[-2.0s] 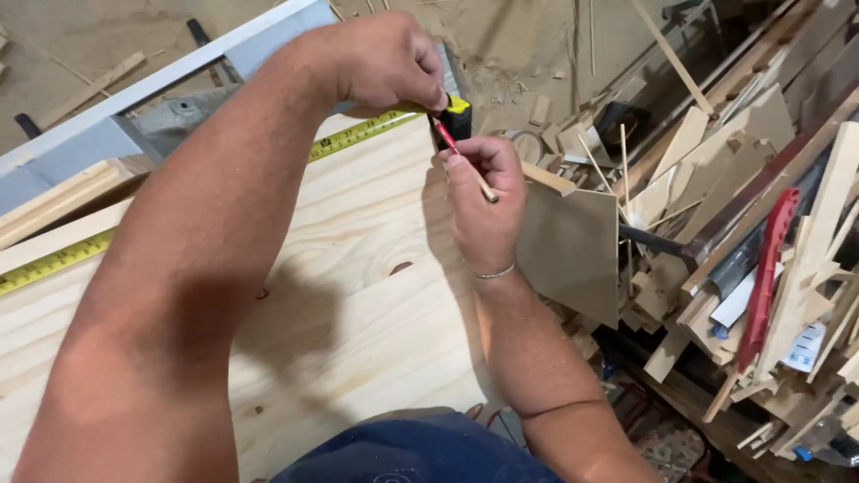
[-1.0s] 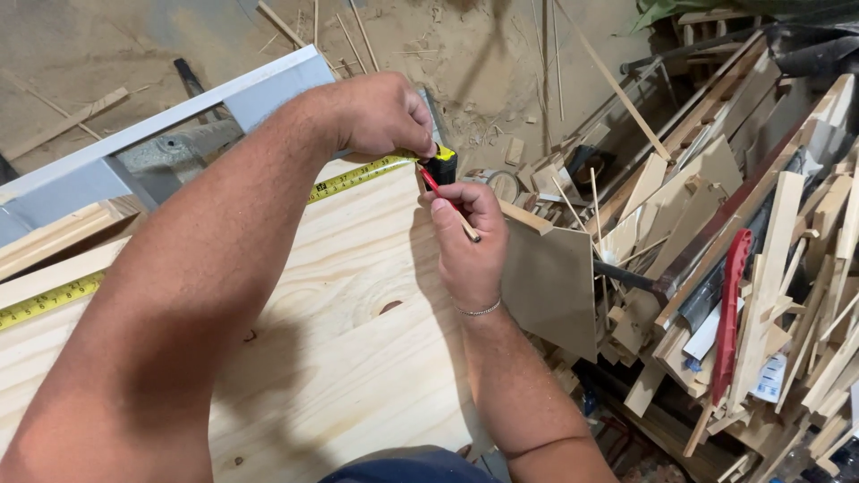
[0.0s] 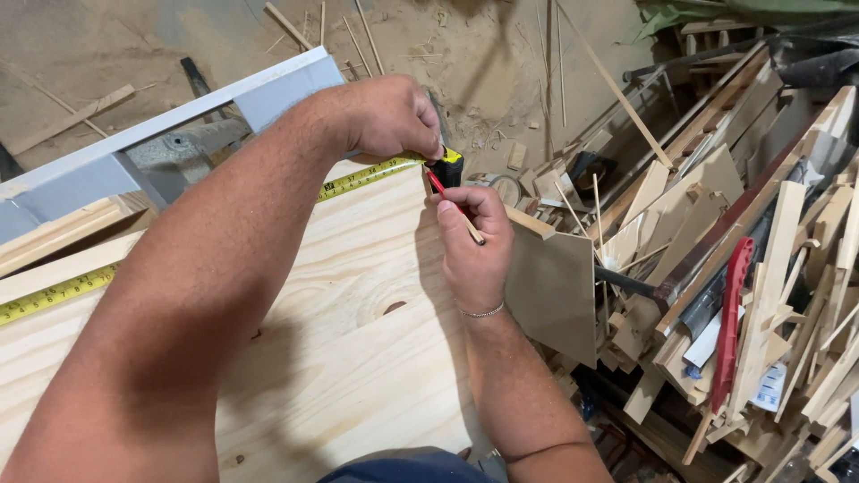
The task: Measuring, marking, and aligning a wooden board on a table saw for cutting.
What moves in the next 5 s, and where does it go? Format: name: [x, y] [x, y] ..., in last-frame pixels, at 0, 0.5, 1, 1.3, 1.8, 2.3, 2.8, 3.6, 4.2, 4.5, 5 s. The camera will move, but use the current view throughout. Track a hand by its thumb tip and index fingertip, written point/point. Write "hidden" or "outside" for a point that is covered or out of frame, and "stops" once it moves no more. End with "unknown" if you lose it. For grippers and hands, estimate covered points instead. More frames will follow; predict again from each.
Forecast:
yellow and black tape measure: [447, 168] [447, 167] [446, 172] [451, 150] [415, 358] outside outside outside outside stops
red pencil: [454, 205] [455, 206] [496, 203] [508, 199] [442, 387] outside outside outside outside outside outside
left hand: [437, 153]/[428, 162] [436, 154]/[428, 162] [436, 154]/[428, 164] [448, 150]/[430, 149] [260, 454]/[243, 442] outside outside outside outside outside outside
right hand: [447, 201]/[446, 198] [447, 203]/[445, 199] [494, 204]/[491, 188] [456, 203]/[494, 179] [397, 442]/[417, 400] outside outside outside outside outside outside

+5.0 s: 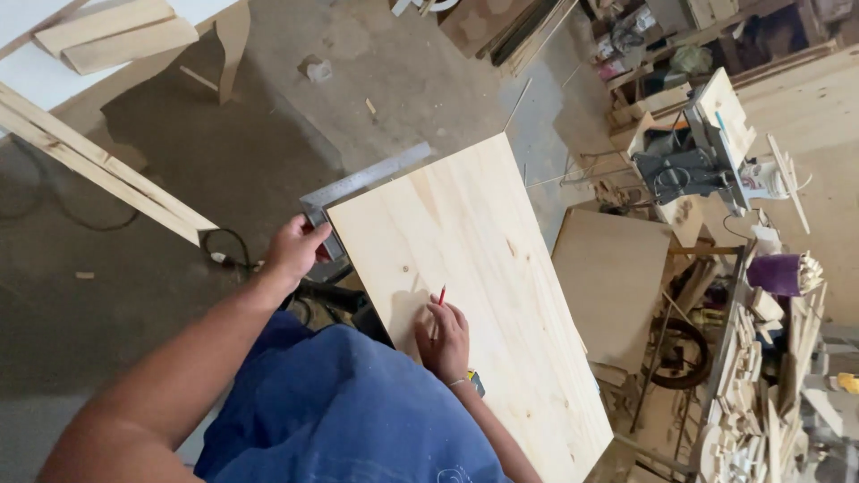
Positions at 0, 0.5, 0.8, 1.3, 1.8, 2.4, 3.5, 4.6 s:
red pencil: [440, 301] [427, 296] [427, 293] [428, 296] [428, 294] stops
metal try square: [352, 184] [360, 192] [359, 192] [359, 193] [360, 193] [359, 193] [358, 192] [454, 206]
left hand: [328, 224]/[320, 227] [330, 226]/[324, 233] [332, 226]/[326, 235] [331, 226]/[326, 233] [332, 226]/[327, 235] [331, 226]/[325, 232] [330, 226]/[325, 231] [413, 197]/[407, 198]
right hand: [419, 322]/[427, 306] [405, 318]/[409, 301] [406, 316]/[409, 299] [410, 320]/[413, 301] [408, 316]/[411, 300] [405, 317]/[409, 300] [405, 320]/[412, 302] [413, 314]/[419, 295]

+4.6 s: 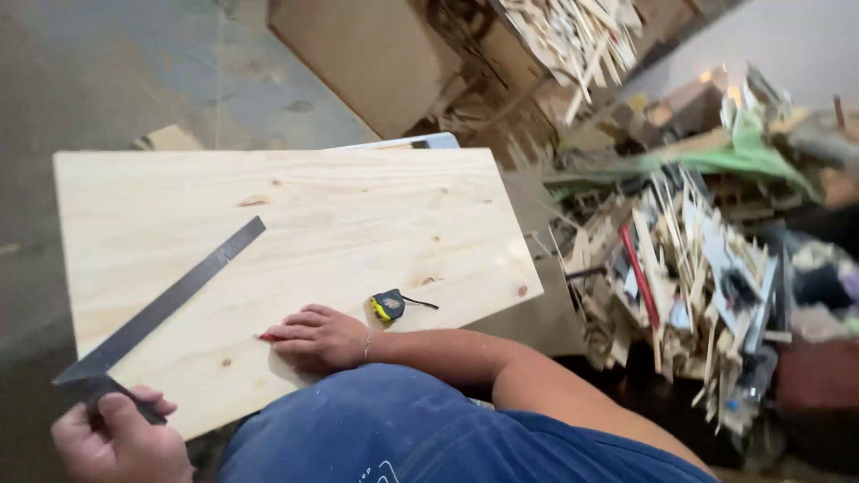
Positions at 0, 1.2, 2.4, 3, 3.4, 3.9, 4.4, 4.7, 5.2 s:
red pencil: [270, 337] [513, 307] [547, 278] stops
metal try square: [150, 317] [476, 185] [493, 186] stops
left hand: [106, 396]/[108, 401] [463, 151]/[453, 162] [491, 160]/[489, 149] stops
right hand: [293, 361]/[274, 349] [522, 304]/[507, 308] [550, 278]/[546, 279] stops

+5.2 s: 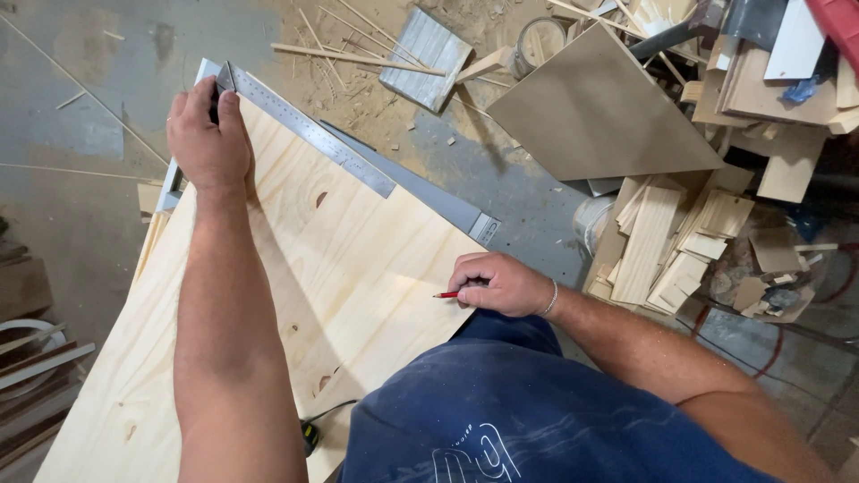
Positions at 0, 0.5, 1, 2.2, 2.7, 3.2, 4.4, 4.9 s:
red pencil: [452, 294] [451, 300] [435, 320] [440, 328] [436, 327] [368, 144] [288, 77] [309, 94]
left hand: [225, 95]/[215, 81] [227, 95]/[217, 80] [226, 94]/[214, 82] [232, 94]/[218, 93] [236, 96]/[220, 102] [233, 99]/[220, 100] [230, 105]/[209, 89] [226, 102]/[208, 92]
right hand: [459, 293]/[452, 297] [455, 299]/[443, 299] [452, 315]/[439, 328] [437, 338]/[432, 339] [427, 334]/[424, 338] [360, 152]/[350, 140] [289, 78]/[275, 75] [314, 96]/[298, 89]

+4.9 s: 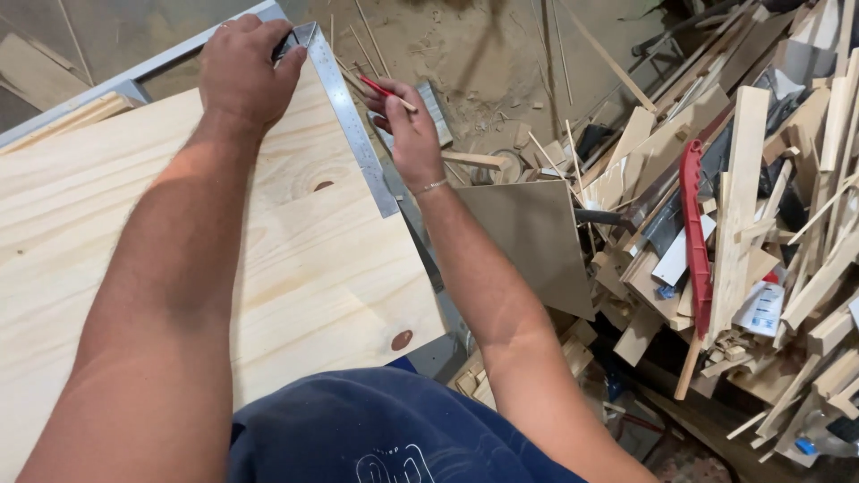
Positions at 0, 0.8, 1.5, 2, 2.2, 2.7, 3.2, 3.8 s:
red pencil: [387, 94] [356, 58] [385, 121] [413, 184] [419, 202] [447, 315] [380, 347] [213, 439]
metal try square: [341, 102] [342, 104] [342, 102] [341, 98] [342, 98] [328, 106] [164, 254] outside
left hand: [301, 48]/[288, 28] [303, 50]/[291, 28] [302, 47]/[289, 25] [304, 45]/[292, 27] [306, 45]/[292, 24] [295, 25]/[276, 25] [89, 198]/[89, 218] outside
right hand: [391, 98]/[378, 84] [356, 59]/[343, 47] [384, 122]/[371, 115] [412, 188]/[402, 176] [416, 205]/[408, 194] [430, 316]/[451, 328] [364, 356]/[379, 352] [218, 453]/[228, 438]

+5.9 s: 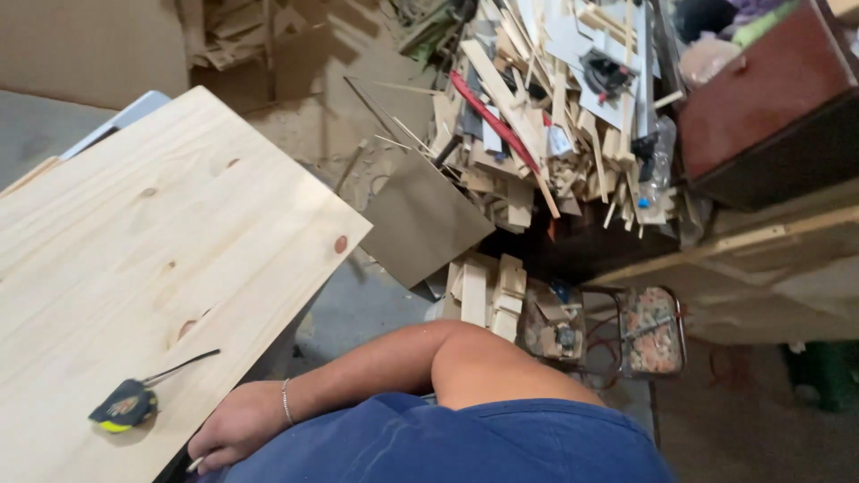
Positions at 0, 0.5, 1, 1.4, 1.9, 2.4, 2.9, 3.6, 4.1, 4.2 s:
red pencil: [196, 464] [278, 420] outside outside outside hidden hidden hidden hidden hidden
right hand: [205, 472]/[213, 460] [280, 425]/[284, 425] outside outside outside outside outside outside outside outside

